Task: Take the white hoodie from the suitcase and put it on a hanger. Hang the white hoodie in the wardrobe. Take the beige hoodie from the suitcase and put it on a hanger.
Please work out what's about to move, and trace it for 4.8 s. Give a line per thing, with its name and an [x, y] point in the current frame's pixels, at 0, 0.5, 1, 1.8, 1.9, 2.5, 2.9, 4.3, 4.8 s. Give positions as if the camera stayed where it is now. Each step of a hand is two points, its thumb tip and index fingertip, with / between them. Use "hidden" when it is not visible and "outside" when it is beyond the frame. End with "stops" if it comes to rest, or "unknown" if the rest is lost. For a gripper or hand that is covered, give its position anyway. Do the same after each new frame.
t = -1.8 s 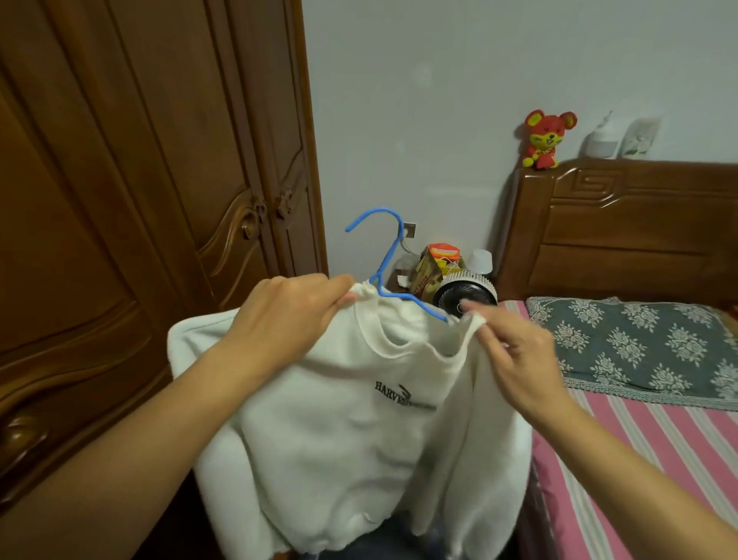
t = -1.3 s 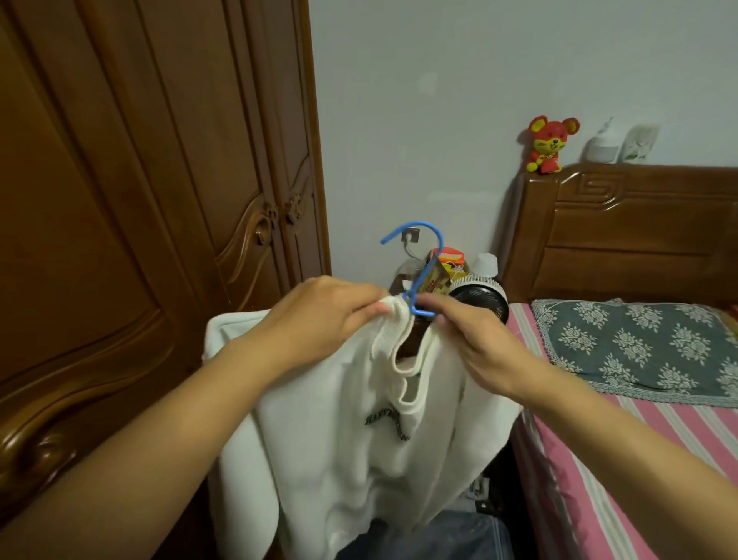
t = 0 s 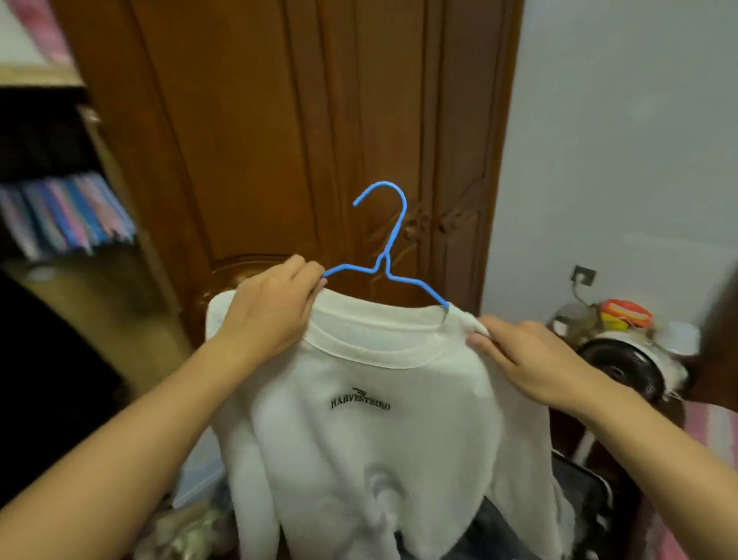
white sweatshirt with black lettering: [381, 433] [208, 449] [52, 386] [29, 319] [29, 321] outside outside outside hidden
blue hanger: [384, 261] [95, 295] outside outside outside outside outside hidden hidden
pale lavender hanger: hidden hidden hidden hidden hidden hidden outside [180, 419] [389, 513]
left hand: [322, 277]/[315, 280] [82, 310]/[74, 289] outside outside outside outside outside [101, 452]/[99, 432] [318, 512]/[321, 492]
right hand: [466, 335]/[479, 348] [240, 396]/[158, 367] [8, 326]/outside outside outside outside outside [199, 503]/[190, 500] outside

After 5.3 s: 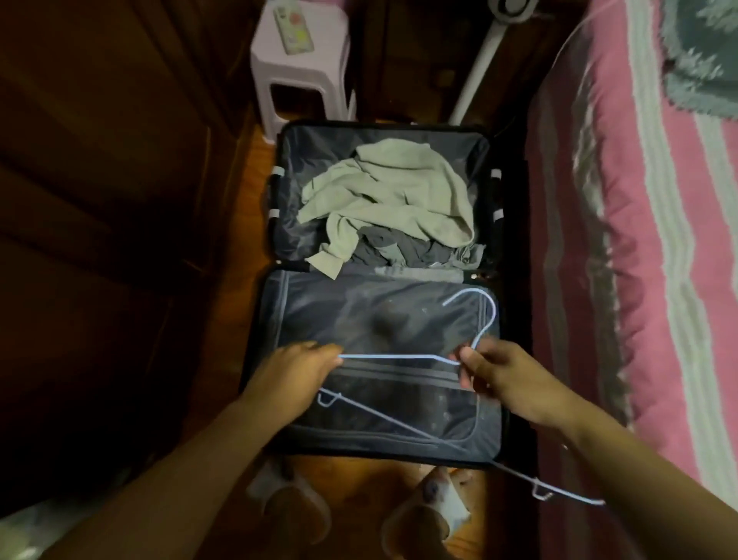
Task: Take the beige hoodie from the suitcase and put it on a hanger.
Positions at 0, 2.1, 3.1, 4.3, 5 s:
pale lavender hanger: [461, 367] [511, 298] [531, 310] [529, 313] [515, 295]
beige hoodie with black logo: [392, 196] [386, 307] [396, 330] [401, 307] [402, 294]
left hand: [341, 364]/[339, 357] [415, 383]/[415, 378] [435, 339]/[457, 333] [414, 269]/[409, 261] [432, 229]/[424, 231]
right hand: [458, 352]/[455, 369] [509, 296]/[502, 299] [534, 302]/[528, 304] [540, 310]/[533, 318] [514, 290]/[514, 298]

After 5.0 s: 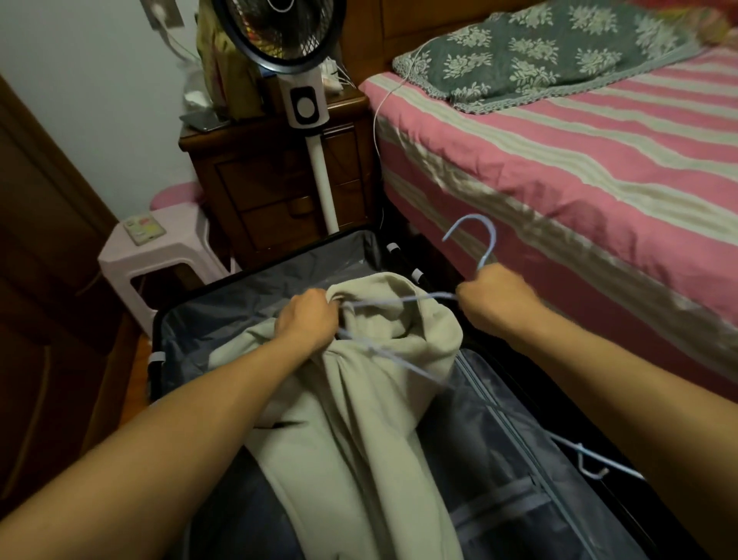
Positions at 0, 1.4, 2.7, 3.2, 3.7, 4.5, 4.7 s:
pale lavender hanger: [470, 300] [444, 281] [265, 321] [99, 126] hidden hidden hidden
beige hoodie with black logo: [357, 410] [350, 406] [315, 452] [137, 333] hidden hidden hidden
left hand: [334, 296]/[330, 308] [294, 269]/[287, 312] [213, 356]/[228, 351] outside/[30, 195] unknown
right hand: [463, 293]/[471, 303] [418, 283]/[440, 300] [393, 481]/[372, 449] [464, 332]/[417, 344] unknown

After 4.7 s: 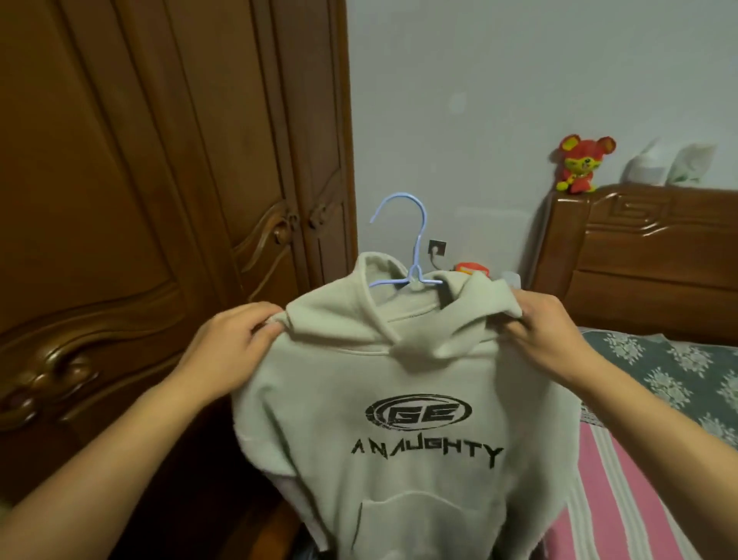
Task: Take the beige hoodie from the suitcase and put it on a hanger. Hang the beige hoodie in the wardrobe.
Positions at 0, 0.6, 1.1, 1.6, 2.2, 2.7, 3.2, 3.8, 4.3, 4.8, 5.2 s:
pale lavender hanger: [415, 275] [345, 342] [268, 390] [209, 368] [175, 391] outside outside outside outside outside outside
beige hoodie with black logo: [415, 421] [327, 460] [234, 528] [207, 555] outside outside outside outside outside outside outside
left hand: [280, 320]/[288, 320] [184, 373]/[200, 374] [124, 431]/[120, 471] [152, 402]/[154, 407] [71, 449]/[37, 482] outside unknown
right hand: [491, 321]/[484, 318] [350, 306]/[345, 332] [271, 348]/[270, 374] [217, 338]/[220, 338] [189, 428]/[168, 418] outside outside outside outside outside outside

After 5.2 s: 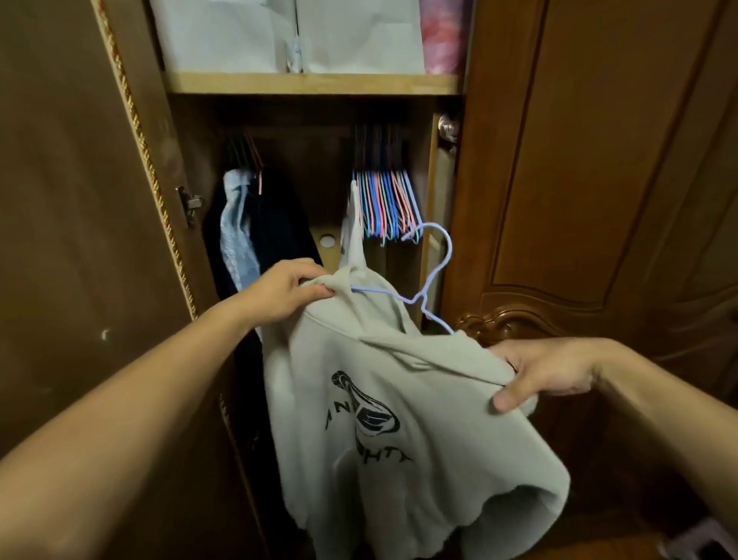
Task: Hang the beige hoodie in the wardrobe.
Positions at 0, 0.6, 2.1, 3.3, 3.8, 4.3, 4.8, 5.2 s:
pale lavender hanger: [420, 298] [435, 303] [496, 300] [524, 292] [469, 303] [404, 276] [362, 257] [347, 246]
beige hoodie with black logo: [392, 410] [446, 430] outside outside [603, 543] [424, 384] [335, 322] [319, 283]
left hand: [330, 292]/[337, 286] [333, 286]/[349, 279] [368, 382]/[362, 366] [432, 331]/[432, 334] [341, 303]/[340, 304] [306, 270]/[304, 282] [344, 261]/[356, 264] [314, 238]/[309, 258]
right hand: [497, 412]/[457, 390] [531, 341]/[514, 312] [561, 343]/[555, 332] [586, 338]/[575, 325] [585, 292]/[557, 295] [441, 329]/[441, 329] [407, 294]/[405, 295] [376, 304]/[370, 275]

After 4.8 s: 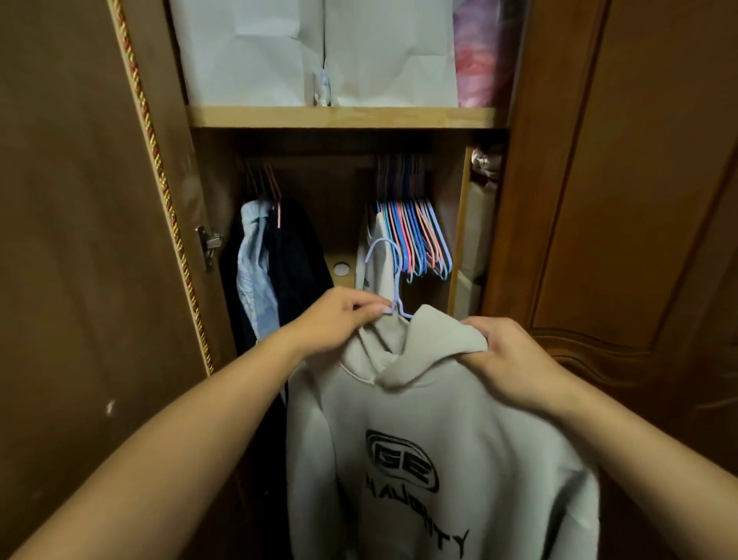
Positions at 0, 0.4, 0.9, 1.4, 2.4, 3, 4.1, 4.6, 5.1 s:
white sweatshirt with black lettering: [374, 260] [374, 260] [374, 260] [374, 260] [374, 260] [380, 330] [332, 313] stops
blue hanger: hidden hidden hidden hidden hidden [370, 202] [294, 203] [294, 203] hidden
pale lavender hanger: [398, 305] [379, 290] [342, 253] [348, 170] hidden hidden hidden hidden hidden
beige hoodie with black logo: [427, 450] [389, 371] [355, 306] [349, 244] [341, 262] stops
pink hanger: hidden hidden hidden hidden hidden hidden [369, 211] [344, 212] [405, 398]
left hand: [376, 306]/[388, 309] [339, 277]/[334, 299] [276, 312]/[280, 302] [270, 324]/[271, 327] [288, 290]/[280, 254] [286, 288]/[279, 262] [294, 283]/[285, 258] [280, 283]/[274, 260] [384, 443]/[386, 441]
right hand: [453, 350]/[451, 352] [421, 364]/[412, 330] [351, 305]/[329, 295] [342, 207]/[334, 196] [326, 259]/[330, 258] [377, 235]/[378, 230] [375, 234]/[374, 232] [343, 224]/[334, 223] [420, 491]/[408, 488]

